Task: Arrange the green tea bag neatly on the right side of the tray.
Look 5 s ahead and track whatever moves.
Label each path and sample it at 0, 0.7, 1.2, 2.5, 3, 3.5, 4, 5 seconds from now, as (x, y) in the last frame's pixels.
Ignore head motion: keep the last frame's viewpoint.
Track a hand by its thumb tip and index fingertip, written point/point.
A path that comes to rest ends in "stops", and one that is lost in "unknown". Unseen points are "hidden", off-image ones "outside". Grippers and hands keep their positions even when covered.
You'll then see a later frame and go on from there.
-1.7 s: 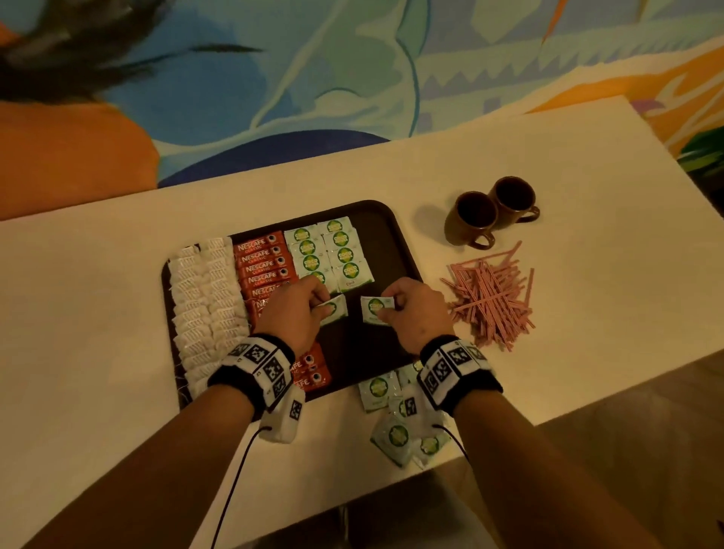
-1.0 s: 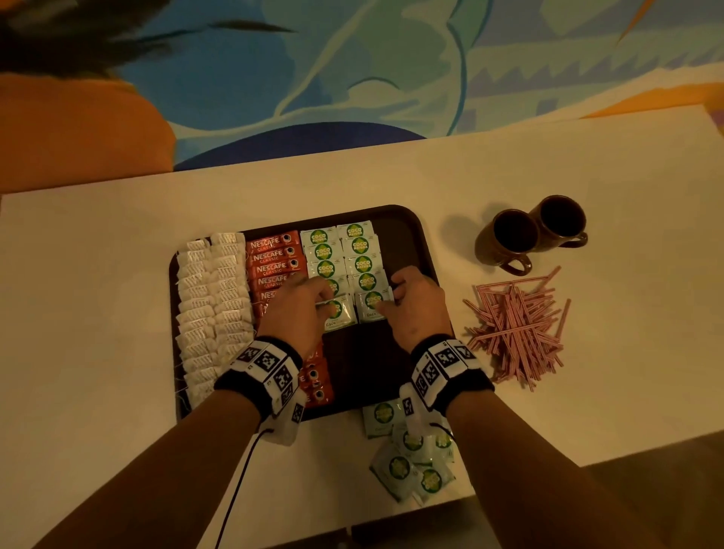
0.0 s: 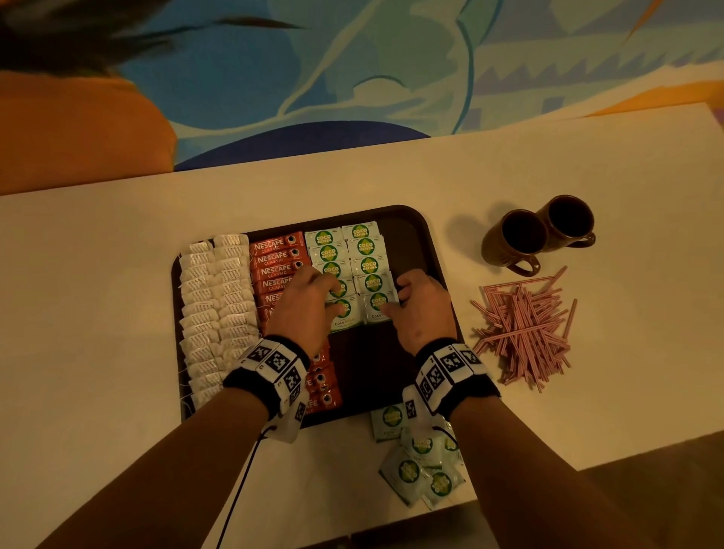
green tea bag: (390, 419) (390, 419) (390, 419) (385, 428) (351, 343) (351, 332) stops
green tea bag: hidden hidden hidden (491, 453) (409, 356) (398, 324) (385, 324) (382, 323)
left hand: (341, 308)/(336, 290) (340, 307)/(333, 277) (364, 351)/(367, 326) (390, 445)/(387, 431) (349, 352)/(346, 337) (351, 335)/(347, 321) (345, 335)/(344, 318) (347, 334)/(341, 318)
right hand: (384, 303)/(398, 281) (383, 301)/(401, 278) (461, 365)/(471, 348) (484, 459)/(505, 452) (416, 354)/(414, 344) (404, 319)/(393, 306) (390, 321)/(398, 291) (390, 318)/(399, 292)

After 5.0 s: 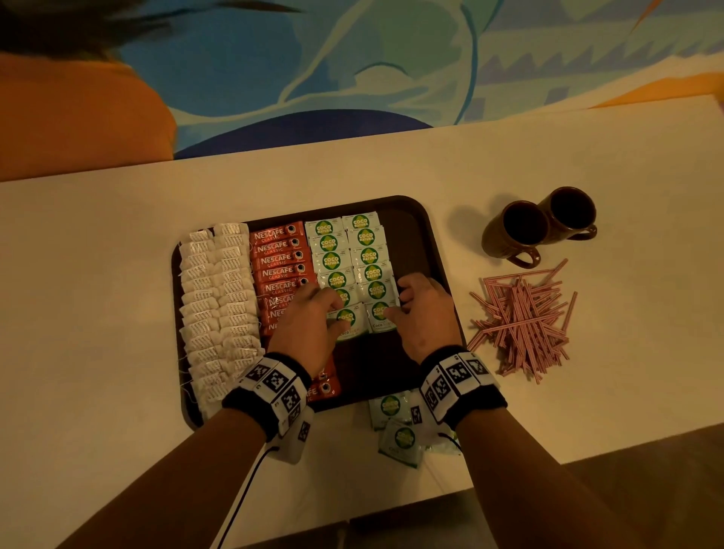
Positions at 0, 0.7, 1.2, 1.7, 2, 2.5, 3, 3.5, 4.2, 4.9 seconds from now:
green tea bag: (389, 408) (389, 408) (391, 408) (379, 430) (379, 438) (383, 444) (355, 347) (354, 338) stops
green tea bag: (403, 441) (403, 441) (404, 440) (402, 452) (421, 455) (442, 425) (412, 356) (394, 333) stops
left hand: (346, 324)/(341, 308) (377, 357)/(378, 339) (385, 413)/(409, 393) (377, 434)/(391, 408) (366, 433)/(382, 421) (382, 454)/(387, 437) (355, 345)/(356, 332) (355, 337)/(349, 324) (353, 337)/(349, 326) (352, 339)/(352, 315)
right hand: (389, 309)/(399, 283) (431, 340)/(434, 324) (410, 441)/(413, 413) (398, 465)/(415, 442) (411, 456)/(413, 455) (435, 427)/(435, 425) (418, 360)/(427, 348) (400, 335)/(413, 319) (396, 334)/(409, 316) (385, 335)/(390, 301)

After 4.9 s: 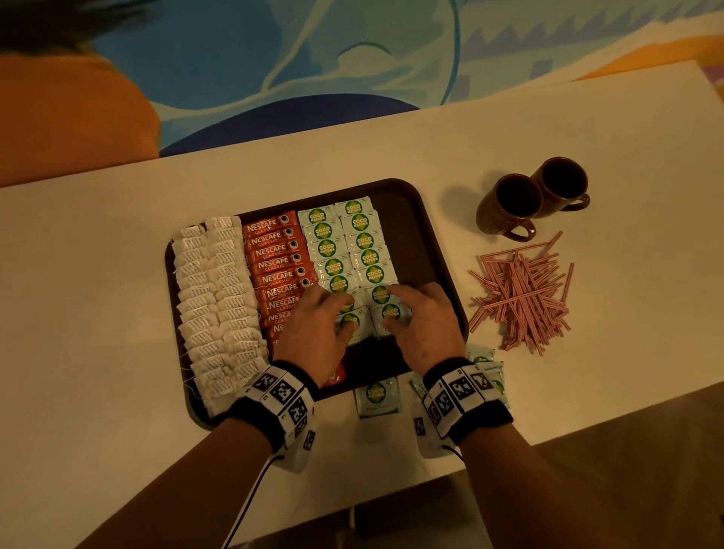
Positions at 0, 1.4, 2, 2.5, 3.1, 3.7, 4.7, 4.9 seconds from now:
green tea bag: (377, 396) (377, 396) (394, 412) (388, 383) (360, 342) stops
green tea bag: hidden (499, 425) (494, 426) (492, 403) (418, 339) (403, 336) stops
left hand: (353, 324)/(351, 300) (387, 406)/(411, 379) (398, 431)/(402, 400) (397, 399)/(398, 374) (365, 350)/(366, 332) (365, 348)/(360, 330) (363, 349)/(354, 331) (370, 351)/(361, 335)
right hand: (386, 318)/(388, 285) (497, 407)/(508, 392) (479, 432)/(510, 425) (485, 402)/(495, 397) (427, 338)/(433, 320) (409, 333)/(420, 312) (414, 333)/(426, 308) (464, 341)/(471, 323)

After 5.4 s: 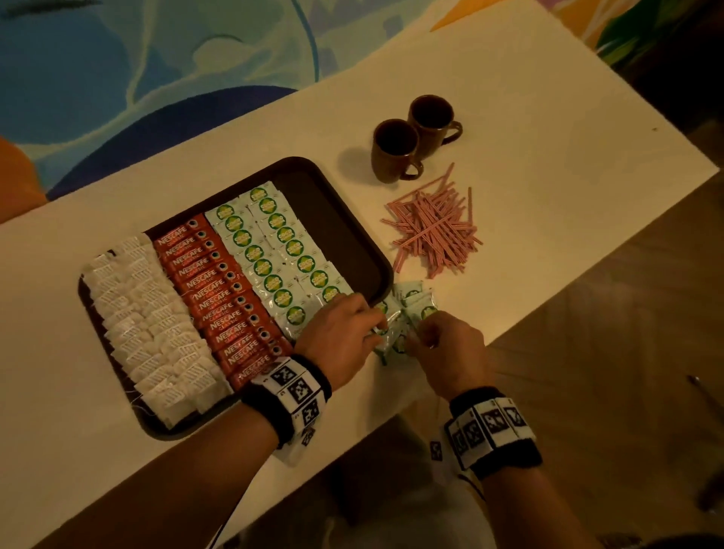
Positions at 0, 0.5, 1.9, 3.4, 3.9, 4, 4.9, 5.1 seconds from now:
green tea bag: (381, 325) (385, 349) (302, 318) (271, 275) stops
green tea bag: (402, 345) (407, 353) (358, 302) (304, 256) stops
left hand: (380, 336)/(381, 325) (387, 365)/(396, 334) (293, 316)/(295, 303) (262, 270)/(259, 261) (260, 272)/(255, 265) (256, 271)/(251, 263) (294, 282)/(294, 274) (347, 312)/(349, 302)
right hand: (407, 337)/(420, 336) (417, 359)/(424, 344) (371, 295)/(371, 294) (311, 248)/(318, 237) (310, 247)/(320, 236) (311, 246)/(320, 235) (377, 249)/(379, 239) (414, 279)/(417, 270)

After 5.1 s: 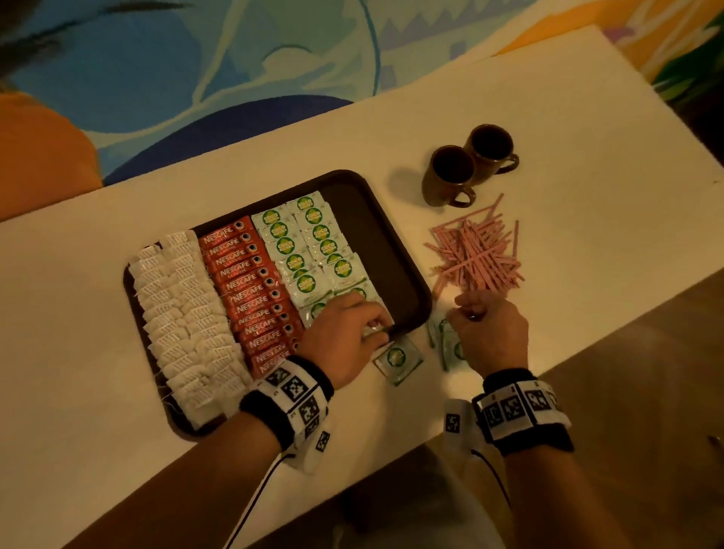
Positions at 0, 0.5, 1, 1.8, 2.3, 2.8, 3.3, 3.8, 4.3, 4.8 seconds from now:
green tea bag: (397, 360) (412, 363) (417, 389) (316, 310) stops
green tea bag: (456, 350) (460, 351) (458, 365) (375, 307) (356, 288) stops
green tea bag: hidden hidden (457, 342) (457, 342) (457, 342) (457, 342) (457, 342) (457, 342) (465, 346) (488, 340)
left hand: (385, 336)/(388, 326) (412, 374)/(409, 340) (415, 397)/(411, 366) (309, 313)/(307, 299) (313, 306)/(309, 296) (315, 308)/(307, 297) (311, 307)/(301, 295) (391, 317)/(391, 303) (446, 335)/(446, 306) (449, 330)/(447, 319)
right hand: (454, 310)/(458, 301) (446, 357)/(470, 345) (453, 367)/(466, 362) (386, 303)/(387, 295) (370, 278)/(371, 271) (368, 278)/(371, 268) (386, 275)/(388, 264) (472, 323)/(480, 318) (449, 347)/(472, 338) (478, 338)/(486, 331)

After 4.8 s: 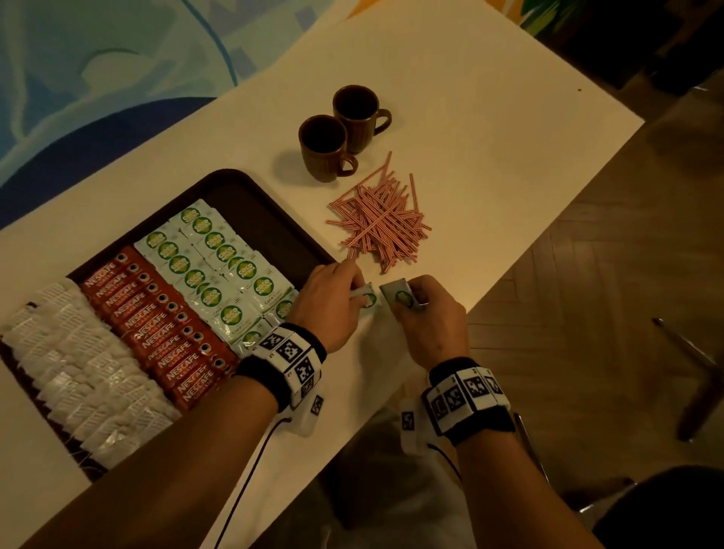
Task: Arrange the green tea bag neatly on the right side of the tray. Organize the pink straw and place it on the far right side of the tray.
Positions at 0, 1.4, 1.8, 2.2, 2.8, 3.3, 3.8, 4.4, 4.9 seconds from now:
green tea bag: (364, 298) (246, 340) (252, 340) (253, 341) hidden hidden (251, 328) stops
green tea bag: (399, 297) (282, 312) (279, 313) (277, 314) (298, 307) hidden hidden hidden hidden
bunch of pink straws: (380, 218) (380, 218) (380, 218) (380, 218) (375, 214) (375, 211) (375, 213) (373, 213) (366, 213)
left hand: (366, 299)/(359, 289) (249, 345)/(232, 335) (258, 345)/(240, 336) (258, 345)/(240, 334) (301, 268)/(291, 255) (369, 218)/(355, 203) (360, 218)/(354, 206) (352, 229)/(353, 203) (354, 221)/(356, 202)
right hand: (395, 298)/(402, 289) (294, 304)/(295, 283) (291, 305)/(294, 284) (290, 301)/(294, 279) (369, 224)/(415, 201) (371, 212)/(399, 199) (384, 212)/(410, 184) (370, 220)/(396, 197) (377, 212)/(382, 212)

